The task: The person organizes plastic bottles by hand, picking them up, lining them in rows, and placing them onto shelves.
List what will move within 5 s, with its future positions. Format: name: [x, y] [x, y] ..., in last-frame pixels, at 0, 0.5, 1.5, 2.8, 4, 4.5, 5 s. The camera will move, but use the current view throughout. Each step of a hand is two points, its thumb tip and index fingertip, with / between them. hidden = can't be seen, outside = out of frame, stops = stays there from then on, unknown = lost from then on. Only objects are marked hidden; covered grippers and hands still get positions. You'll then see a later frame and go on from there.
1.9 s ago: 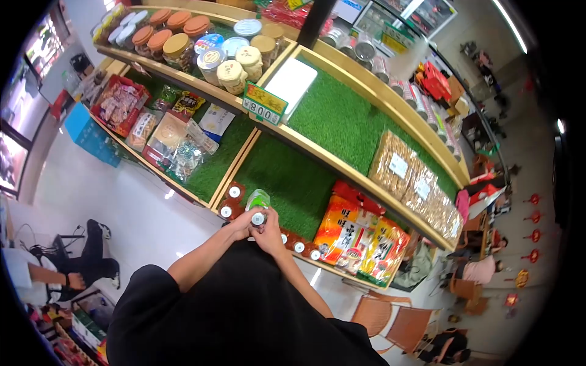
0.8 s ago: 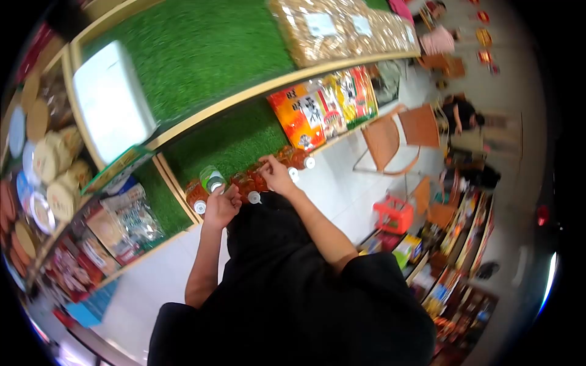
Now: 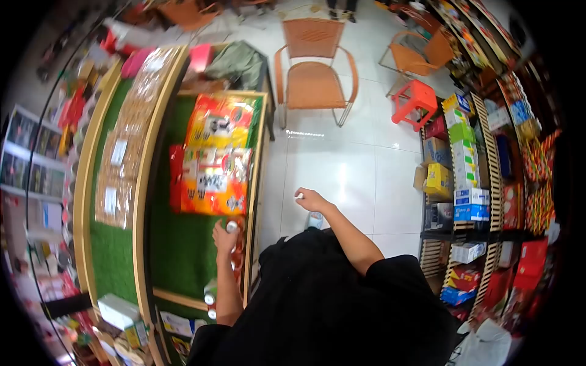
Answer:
amber tea bottle with white cap: [234, 226] [234, 225] [123, 249] [105, 246] stops
amber tea bottle with white cap: [238, 245] [238, 245] [238, 245] [228, 243] [258, 229] [107, 281] [67, 242]
left hand: [237, 230]/[221, 222] [237, 229]/[228, 225] [132, 269]/[110, 261] [226, 243]/[214, 240] [252, 233]/[242, 227] [108, 302]/[72, 303] [60, 243]/[55, 240]
right hand: [297, 201]/[296, 197] [359, 205]/[359, 206] [142, 264]/[113, 240] [266, 192]/[267, 193] [269, 239]/[248, 229] [109, 284]/[82, 265] [72, 242]/[65, 229]

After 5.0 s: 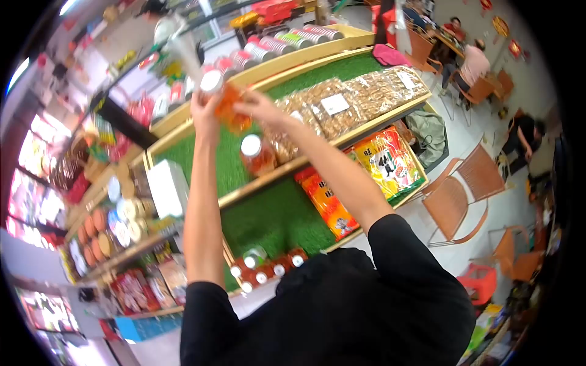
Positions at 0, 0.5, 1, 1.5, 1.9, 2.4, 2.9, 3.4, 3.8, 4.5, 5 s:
amber tea bottle with white cap: [226, 102] [245, 126] stops
amber tea bottle with white cap: [297, 257] [297, 257] [297, 257] [294, 259] [296, 259] [299, 253] [237, 198] [222, 161] [247, 177] [238, 172] [231, 169]
amber tea bottle with white cap: [279, 265] [279, 265] [279, 265] [279, 265] [279, 265] [279, 265] [279, 265] [279, 265] [279, 265] [283, 266] [242, 237]
left hand: [219, 94]/[211, 83] [238, 127]/[230, 120] [255, 177]/[234, 151] [276, 165]/[239, 145] [263, 208]/[256, 198] [301, 259]/[297, 249] [232, 197]/[219, 182] [215, 151]/[206, 145] [228, 156]/[218, 149] [283, 270]/[279, 259] [238, 246]/[233, 237]
right hand: [233, 110]/[232, 90] [301, 142]/[300, 134] [306, 250]/[300, 233] [297, 265]/[287, 251] [297, 270]/[294, 249] [300, 261]/[302, 243] [243, 217]/[251, 184] [241, 191]/[238, 174] [286, 240]/[283, 232] [284, 274]/[281, 255] [248, 248]/[237, 217]

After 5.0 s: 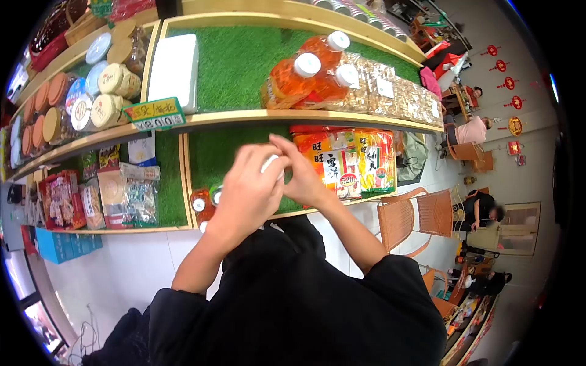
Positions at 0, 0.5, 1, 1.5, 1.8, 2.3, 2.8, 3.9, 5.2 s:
amber tea bottle with white cap: [271, 167] [236, 29] [268, 33] [283, 41] [292, 45] stops
amber tea bottle with white cap: [226, 216] [226, 216] [226, 216] [226, 216] [226, 216] [226, 216] [234, 219] [240, 93] [255, 73]
left hand: [279, 177]/[285, 163] [253, 18]/[228, 9] [278, 35]/[262, 24] [267, 50]/[264, 43] [251, 99]/[247, 85] [209, 239]/[202, 228] [242, 228]/[235, 216] [251, 110]/[221, 75] [270, 101]/[229, 67]
right hand: [266, 183]/[272, 140] [248, 55]/[250, 4] [282, 44]/[276, 23] [289, 34]/[295, 18] [293, 49]/[295, 31] [237, 227]/[235, 204] [242, 229]/[240, 206] [245, 114]/[260, 77] [224, 210]/[219, 192]

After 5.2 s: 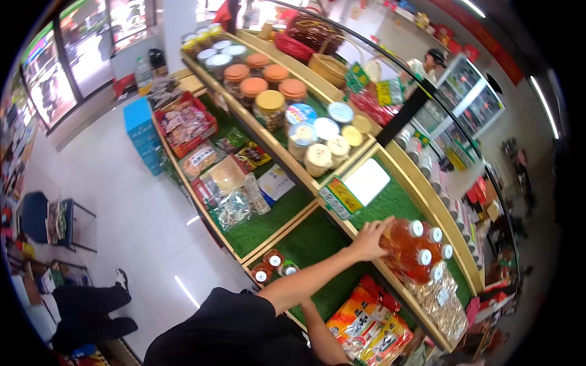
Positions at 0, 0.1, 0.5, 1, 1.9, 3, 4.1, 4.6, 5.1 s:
amber tea bottle with white cap: [261, 274] [261, 274] [265, 267] [270, 260] [284, 290] [414, 207] [413, 215] stops
amber tea bottle with white cap: [274, 259] [274, 259] [274, 259] [274, 259] [274, 259] [274, 259] [274, 259] [297, 248] [388, 211]
left hand: [392, 255]/[391, 217] [390, 254]/[388, 216] [378, 249]/[380, 226] [270, 273]/[271, 252] [294, 293]/[288, 275] [414, 218]/[413, 193] [276, 270]/[278, 247] [306, 264]/[306, 234] [395, 239]/[397, 200]
right hand: [285, 281]/[293, 269] [284, 285]/[291, 274] [291, 280]/[298, 270] [287, 288]/[299, 270] [280, 304]/[298, 283] [420, 218]/[426, 210] [277, 272]/[283, 256] [306, 258]/[318, 241] [405, 226]/[420, 212]

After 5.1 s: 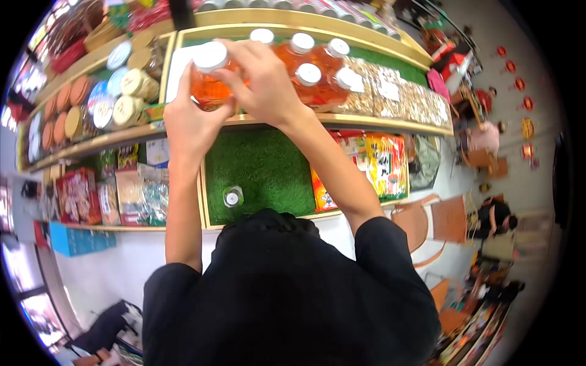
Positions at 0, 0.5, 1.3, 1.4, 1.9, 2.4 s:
amber tea bottle with white cap: [212, 78] [219, 89] stops
clear bottle with green label: [233, 197] [233, 197] [229, 190] [225, 189] [182, 20] [216, 29]
left hand: [235, 98]/[196, 64] [237, 116]/[206, 83] [233, 204]/[226, 176] [226, 204]/[220, 170] [200, 71]/[139, 21] [221, 42]/[203, 18]
right hand: [219, 78]/[222, 47] [242, 133]/[237, 123] [231, 202]/[236, 180] [225, 202]/[230, 175] [190, 19]/outside [215, 32]/[223, 14]

